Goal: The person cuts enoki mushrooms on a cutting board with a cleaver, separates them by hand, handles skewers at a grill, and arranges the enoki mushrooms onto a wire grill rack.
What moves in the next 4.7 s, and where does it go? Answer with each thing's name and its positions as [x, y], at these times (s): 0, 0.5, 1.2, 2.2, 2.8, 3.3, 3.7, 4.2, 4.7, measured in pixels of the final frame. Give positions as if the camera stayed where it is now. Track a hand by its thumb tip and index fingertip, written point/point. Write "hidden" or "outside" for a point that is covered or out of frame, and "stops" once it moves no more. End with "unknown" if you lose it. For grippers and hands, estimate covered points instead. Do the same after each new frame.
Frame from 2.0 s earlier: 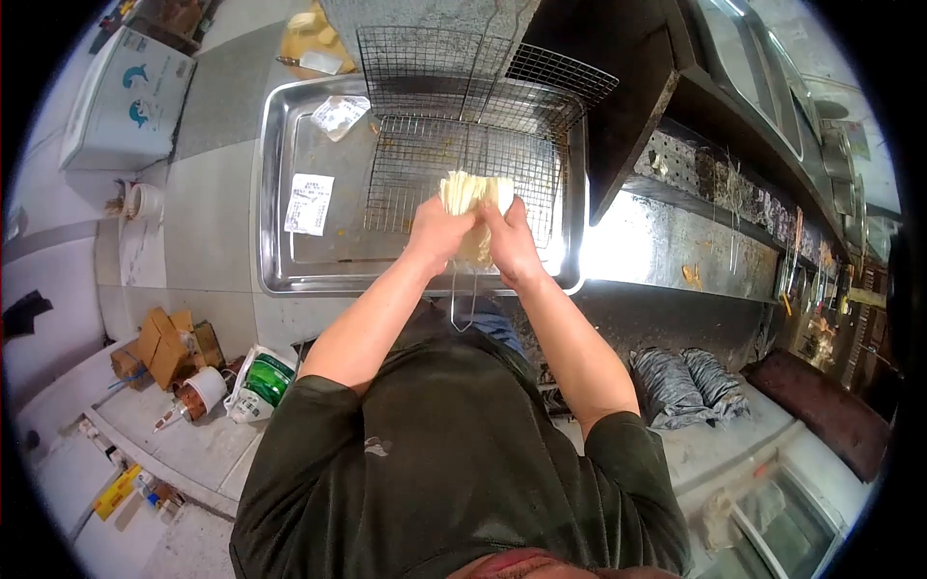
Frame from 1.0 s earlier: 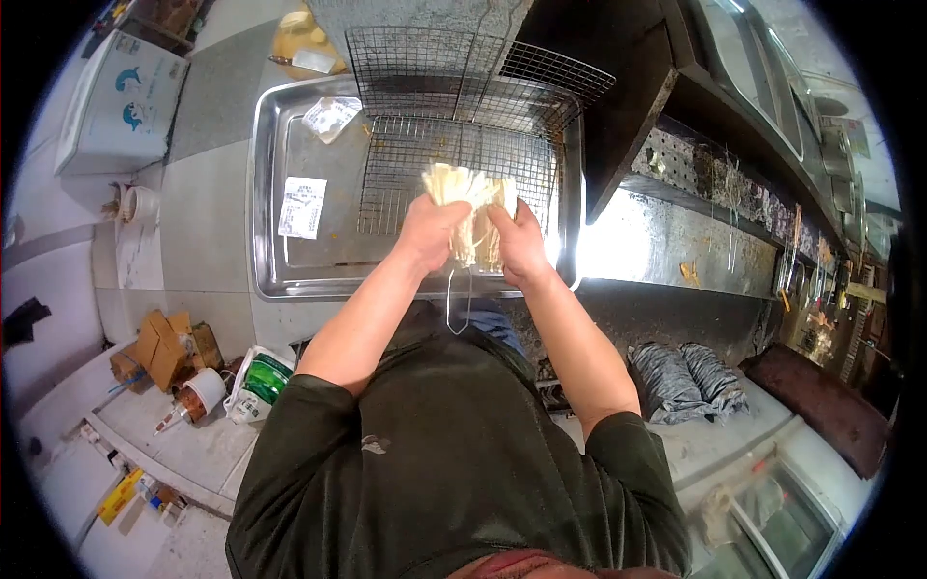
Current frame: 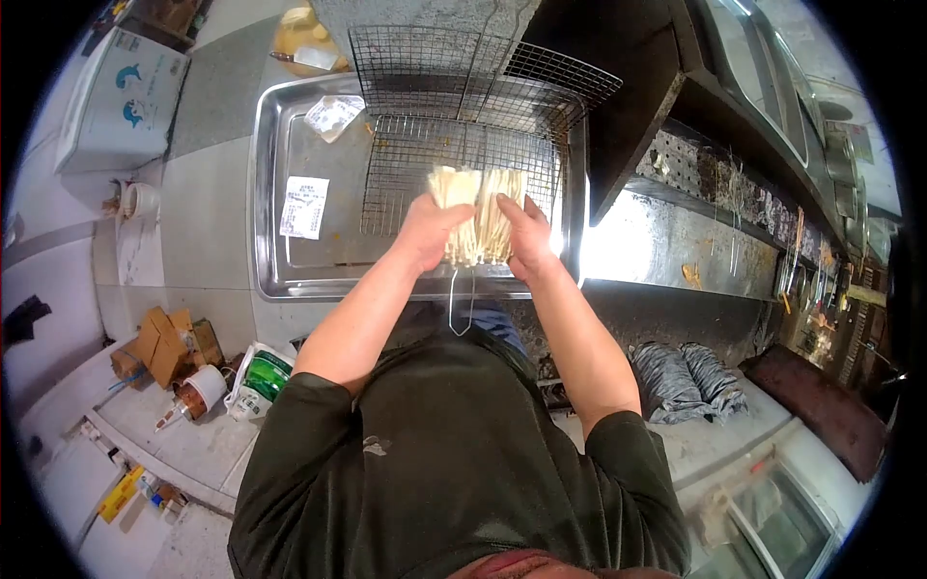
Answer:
bunch of white enoki mushrooms: [477, 211] [470, 204] [464, 200] [459, 177] [459, 178] [473, 181] [480, 182] [501, 185] [514, 188]
left hand: [472, 210]/[473, 192] [451, 200]/[452, 182] [454, 195]/[455, 181] [438, 162]/[428, 165] [427, 152]/[407, 146] [453, 166]/[454, 146] [483, 175]/[483, 152] [500, 179]/[495, 179] [515, 191]/[503, 191]
right hand: [503, 197]/[498, 192] [508, 191]/[506, 188] [495, 194]/[491, 188] [482, 161]/[479, 161] [491, 165]/[493, 165] [509, 169]/[509, 169] [519, 172]/[507, 169] [521, 170]/[516, 168] [532, 179]/[525, 171]

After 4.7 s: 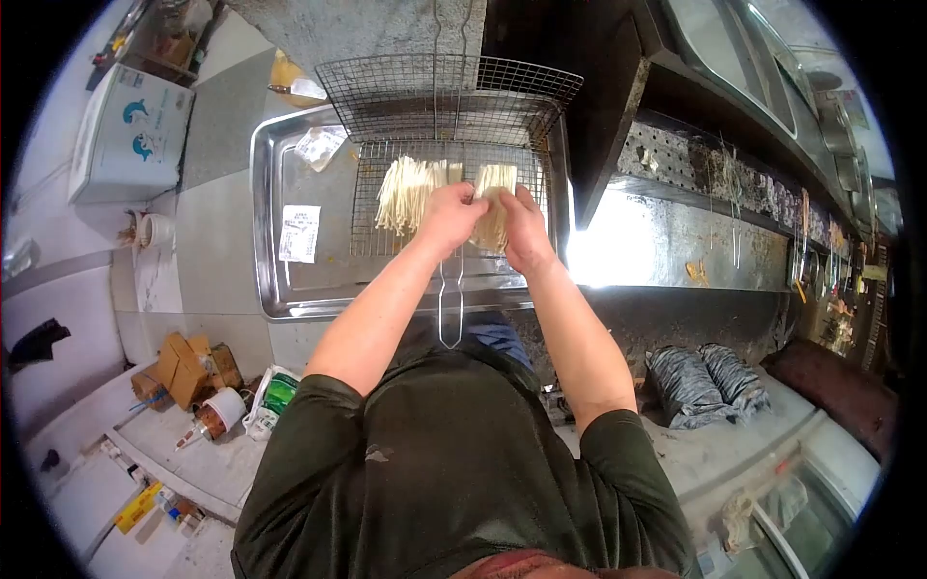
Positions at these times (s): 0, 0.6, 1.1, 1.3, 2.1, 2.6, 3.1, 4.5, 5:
bunch of white enoki mushrooms: [490, 200] [489, 203] [486, 202] [472, 197] [482, 200] [483, 201] [466, 194] [481, 200] [472, 198]
left hand: [489, 203]/[479, 204] [486, 201]/[481, 201] [484, 199]/[480, 203] [471, 193]/[473, 191] [483, 206]/[476, 194] [481, 201]/[466, 192] [474, 188]/[471, 178] [486, 204]/[483, 192] [477, 193]/[478, 179]

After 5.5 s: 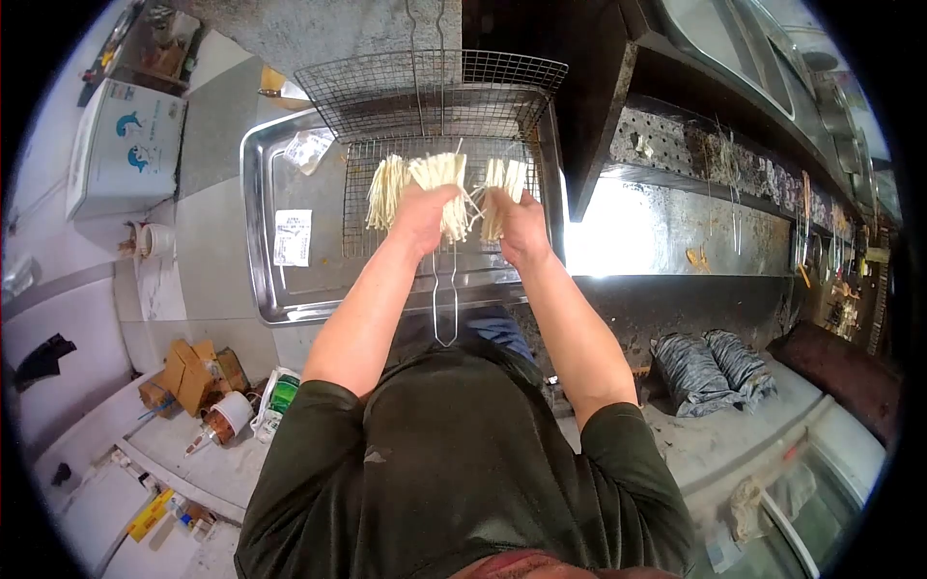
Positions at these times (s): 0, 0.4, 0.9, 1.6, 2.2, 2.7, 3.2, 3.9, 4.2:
bunch of white enoki mushrooms: [456, 194] [467, 196] [468, 197] [460, 187] [463, 188] [461, 191] [468, 191] [542, 182] [520, 190]
left hand: [459, 189]/[461, 176] [470, 191]/[468, 176] [476, 199]/[474, 187] [469, 178]/[448, 180] [465, 173]/[449, 182] [451, 181]/[436, 184] [461, 187]/[464, 162] [490, 208]/[491, 185] [512, 190]/[504, 182]
right hand: [494, 190]/[492, 184] [489, 187]/[486, 182] [488, 191]/[485, 187] [481, 183]/[487, 185] [486, 183]/[493, 182] [492, 180]/[500, 182] [504, 182]/[503, 185] [538, 175]/[531, 173] [523, 188]/[510, 183]

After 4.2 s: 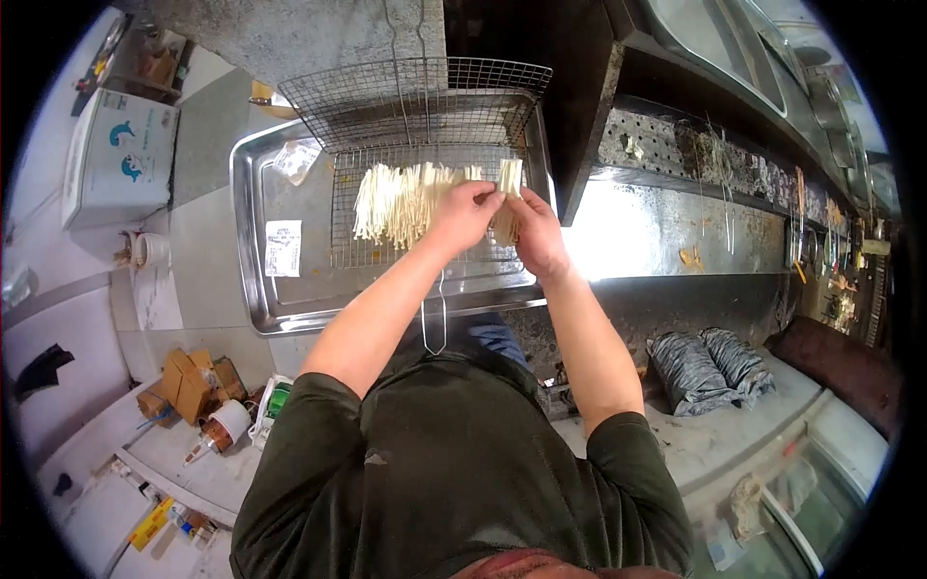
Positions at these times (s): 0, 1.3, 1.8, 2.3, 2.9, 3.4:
bunch of white enoki mushrooms: [507, 197] [467, 197] [462, 196] [470, 196] [470, 198] [466, 208]
left hand: [499, 196]/[491, 189] [469, 188]/[472, 197] [467, 185]/[470, 189] [478, 191]/[475, 192] [480, 195]/[480, 196] [477, 202]/[468, 204]
right hand: [510, 195]/[496, 190] [503, 194]/[496, 188] [503, 193]/[496, 193] [489, 197]/[483, 200] [485, 205]/[481, 209] [495, 211]/[491, 213]

